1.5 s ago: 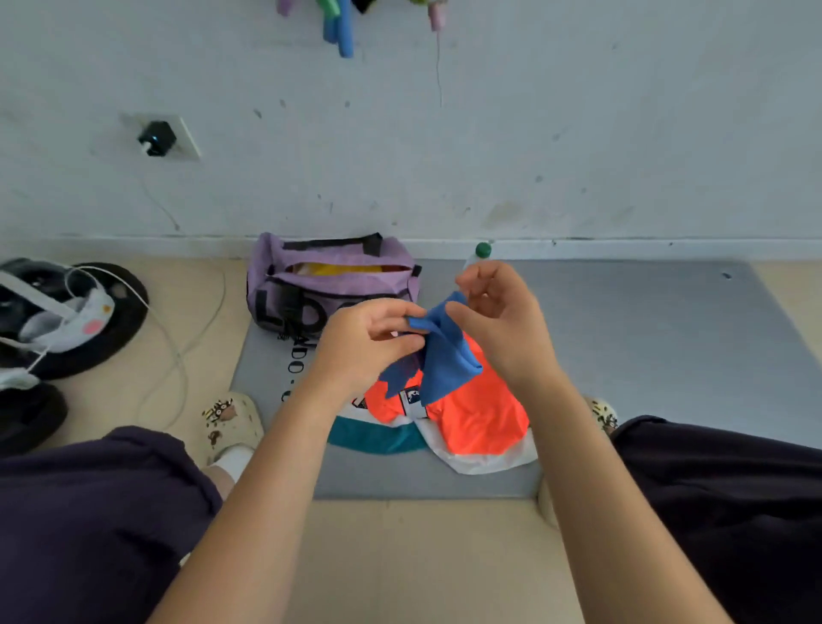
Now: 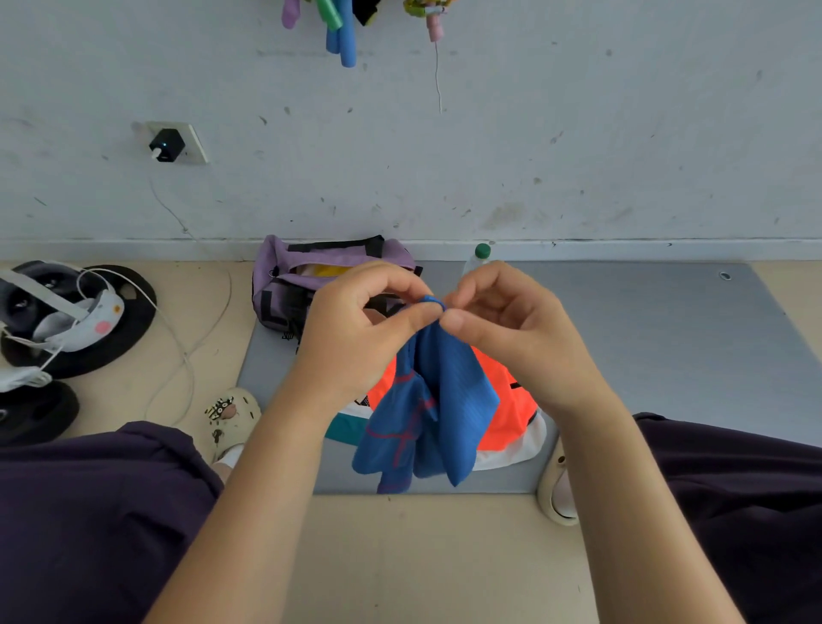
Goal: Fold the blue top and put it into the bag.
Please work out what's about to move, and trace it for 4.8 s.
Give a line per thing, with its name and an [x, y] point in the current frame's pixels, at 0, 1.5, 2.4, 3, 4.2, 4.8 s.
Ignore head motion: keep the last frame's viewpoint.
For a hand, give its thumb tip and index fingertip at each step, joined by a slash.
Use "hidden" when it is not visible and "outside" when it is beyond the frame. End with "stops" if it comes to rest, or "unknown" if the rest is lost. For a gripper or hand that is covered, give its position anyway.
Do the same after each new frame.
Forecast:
blue top with red seams: [426, 392] [386, 352] [368, 407] [370, 418] [371, 406] [369, 411]
left hand: [433, 305]/[432, 299] [302, 289]/[299, 288] [344, 476]/[341, 479] [359, 408]/[353, 395] [345, 368]/[335, 372] [328, 404]/[312, 411]
right hand: [443, 320]/[459, 307] [442, 261]/[455, 285] [420, 461]/[426, 455] [371, 393]/[375, 383] [390, 347]/[390, 345] [348, 424]/[347, 387]

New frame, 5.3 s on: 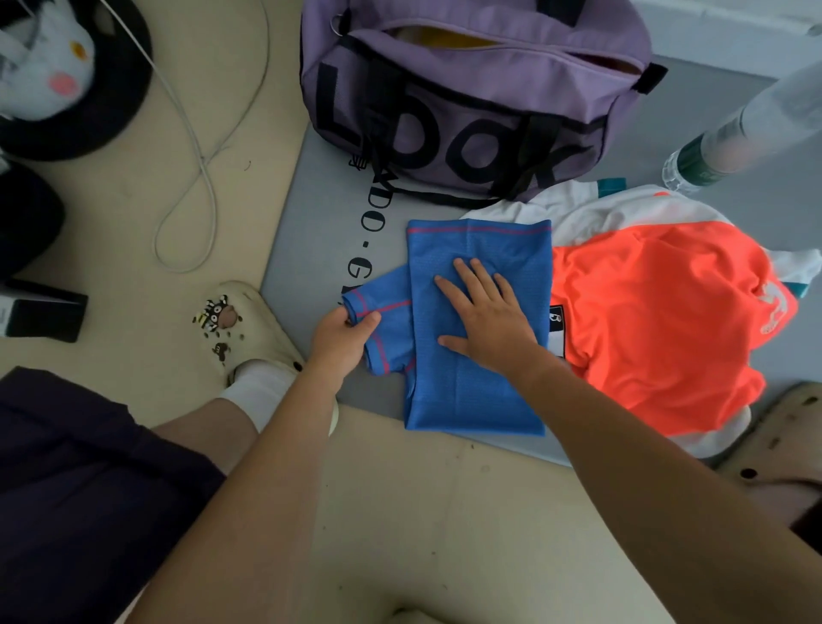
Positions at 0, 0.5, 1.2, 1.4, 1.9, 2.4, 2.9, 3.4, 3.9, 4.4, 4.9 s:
blue top with red seams: [470, 327] [480, 330] [483, 337] [486, 309] [481, 270] [484, 266] [477, 273] [478, 273] [471, 273] outside [493, 72]
left hand: [375, 314]/[374, 314] [422, 319]/[419, 318] [419, 411]/[420, 413] [416, 310]/[416, 311] [429, 222]/[423, 221] [438, 274]/[420, 284] [429, 278]/[406, 280] [437, 269]/[420, 290] [425, 251]/[418, 264] outside [449, 82]/[435, 79]
right hand: [440, 334]/[442, 274] [558, 379]/[552, 362] [543, 409]/[551, 415] [551, 315]/[553, 320] [543, 228]/[548, 230] [544, 230]/[569, 230] [525, 275]/[544, 286] [524, 274]/[529, 282] [521, 260]/[513, 262] outside [551, 92]/[542, 81]

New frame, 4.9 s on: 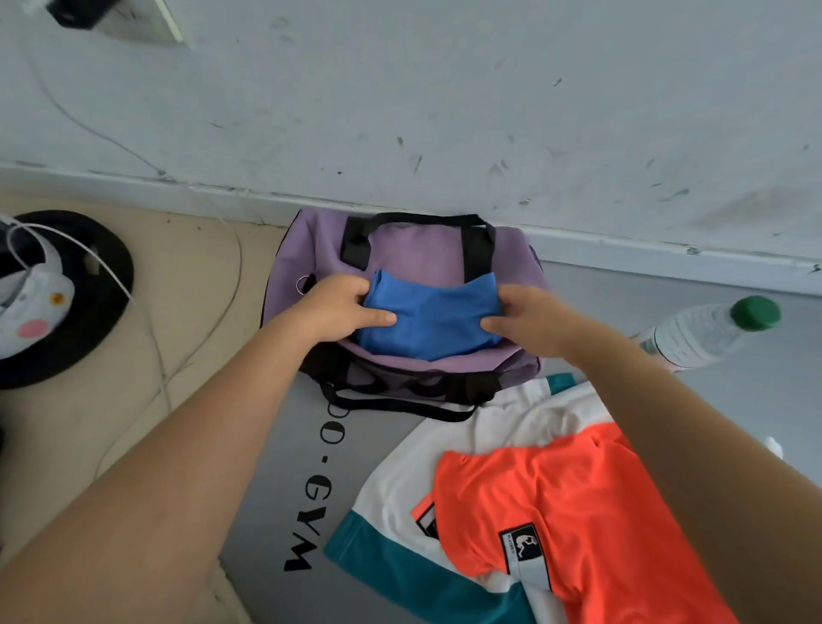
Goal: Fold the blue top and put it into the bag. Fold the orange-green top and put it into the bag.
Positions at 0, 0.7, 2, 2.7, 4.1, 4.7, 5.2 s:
blue top with red seams: [429, 318] [419, 280] [415, 313] stops
orange zip top with green sleeves: [584, 521] [584, 521] [630, 554] hidden hidden hidden hidden
left hand: [393, 319]/[381, 313] [378, 259]/[363, 197] [556, 466]/[531, 476] unknown
right hand: [484, 322]/[476, 309] [468, 266]/[472, 210] [682, 503]/[686, 514] unknown

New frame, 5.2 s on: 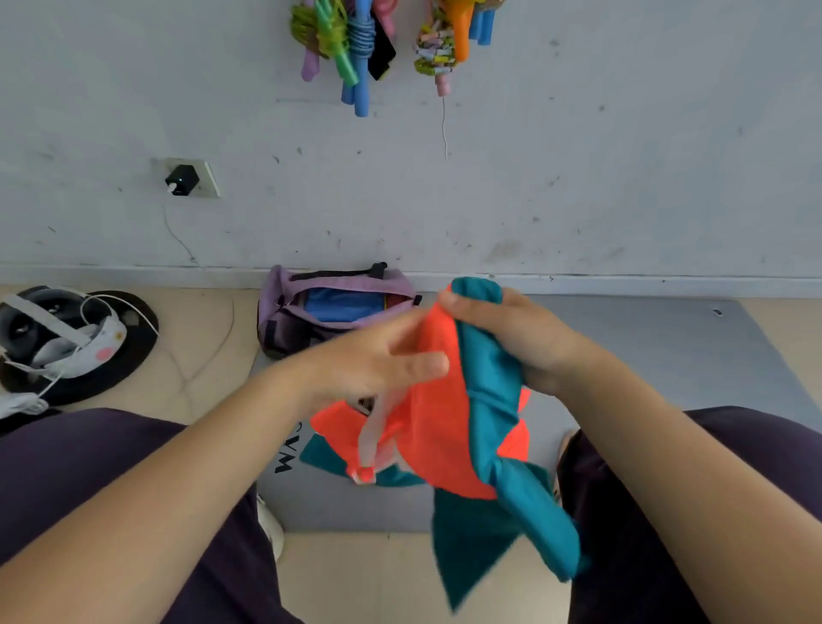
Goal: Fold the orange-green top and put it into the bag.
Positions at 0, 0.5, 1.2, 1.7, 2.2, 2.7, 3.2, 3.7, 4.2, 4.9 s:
orange zip top with green sleeves: [452, 412] [434, 409] [392, 372] [378, 385] [425, 404] [395, 418] [437, 399] [426, 418] [462, 374] [445, 390]
left hand: [462, 367]/[466, 320] [440, 311]/[454, 316] [396, 291]/[409, 298] [393, 282]/[405, 289] [439, 318]/[440, 297] [438, 333]/[434, 342] [425, 318]/[429, 326] [399, 270]/[409, 285] [448, 375]/[459, 332] [376, 284]/[379, 288]
right hand: [434, 305]/[426, 321] [476, 269]/[448, 294] [450, 319]/[454, 324] [449, 328]/[435, 297] [452, 298]/[435, 286] [454, 312]/[459, 316] [460, 296]/[465, 312] [454, 323]/[425, 321] [501, 269]/[460, 272] [516, 283]/[509, 290]

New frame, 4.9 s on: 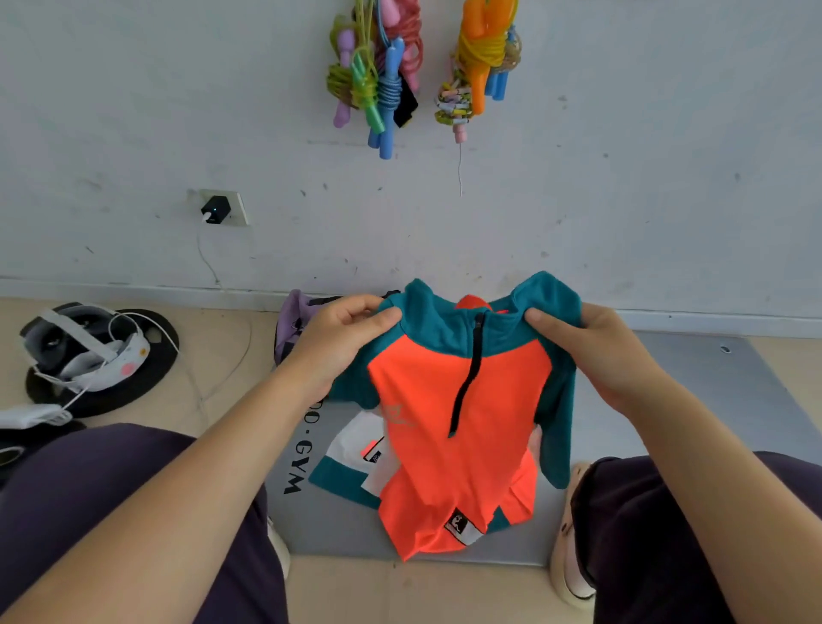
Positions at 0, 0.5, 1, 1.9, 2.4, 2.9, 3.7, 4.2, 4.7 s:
orange zip top with green sleeves: [460, 412] [437, 441] [460, 439] [511, 460] [435, 485] [432, 523] stops
left hand: [399, 311]/[401, 314] [377, 357]/[332, 366] [392, 395]/[340, 373] [325, 105]/[325, 141] [378, 387]/[366, 387] [357, 421]/[348, 432] [342, 485]/[324, 491] [337, 489]/[331, 502] [331, 486]/[330, 493]
right hand: [527, 314]/[520, 320] [528, 362]/[559, 378] [550, 393]/[565, 393] [799, 98]/[729, 151] [480, 380]/[485, 389] [486, 454]/[499, 448] [490, 469]/[508, 474] [497, 459]/[511, 479] [508, 472]/[512, 482]

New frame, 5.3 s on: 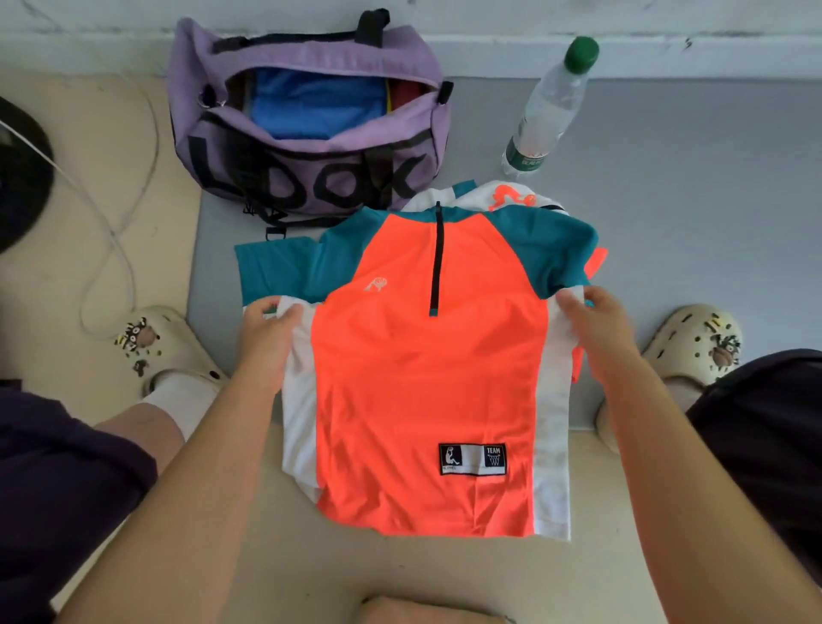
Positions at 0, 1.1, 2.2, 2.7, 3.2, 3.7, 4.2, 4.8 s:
orange zip top with green sleeves: [426, 367] [426, 365] [438, 373] [438, 373] [439, 383] [445, 146] [432, 345] [430, 335]
left hand: [295, 306]/[288, 296] [319, 311]/[319, 290] [289, 289]/[290, 289] [384, 302]/[358, 287] [366, 320]/[324, 328] [256, 49]/[161, 82] [376, 432]/[350, 408] [326, 338]/[297, 327]
right hand: [562, 292]/[560, 298] [554, 313]/[554, 301] [566, 288]/[566, 292] [508, 298]/[513, 286] [509, 330]/[543, 326] [649, 64]/[755, 83] [506, 432]/[528, 383] [525, 336]/[554, 323]

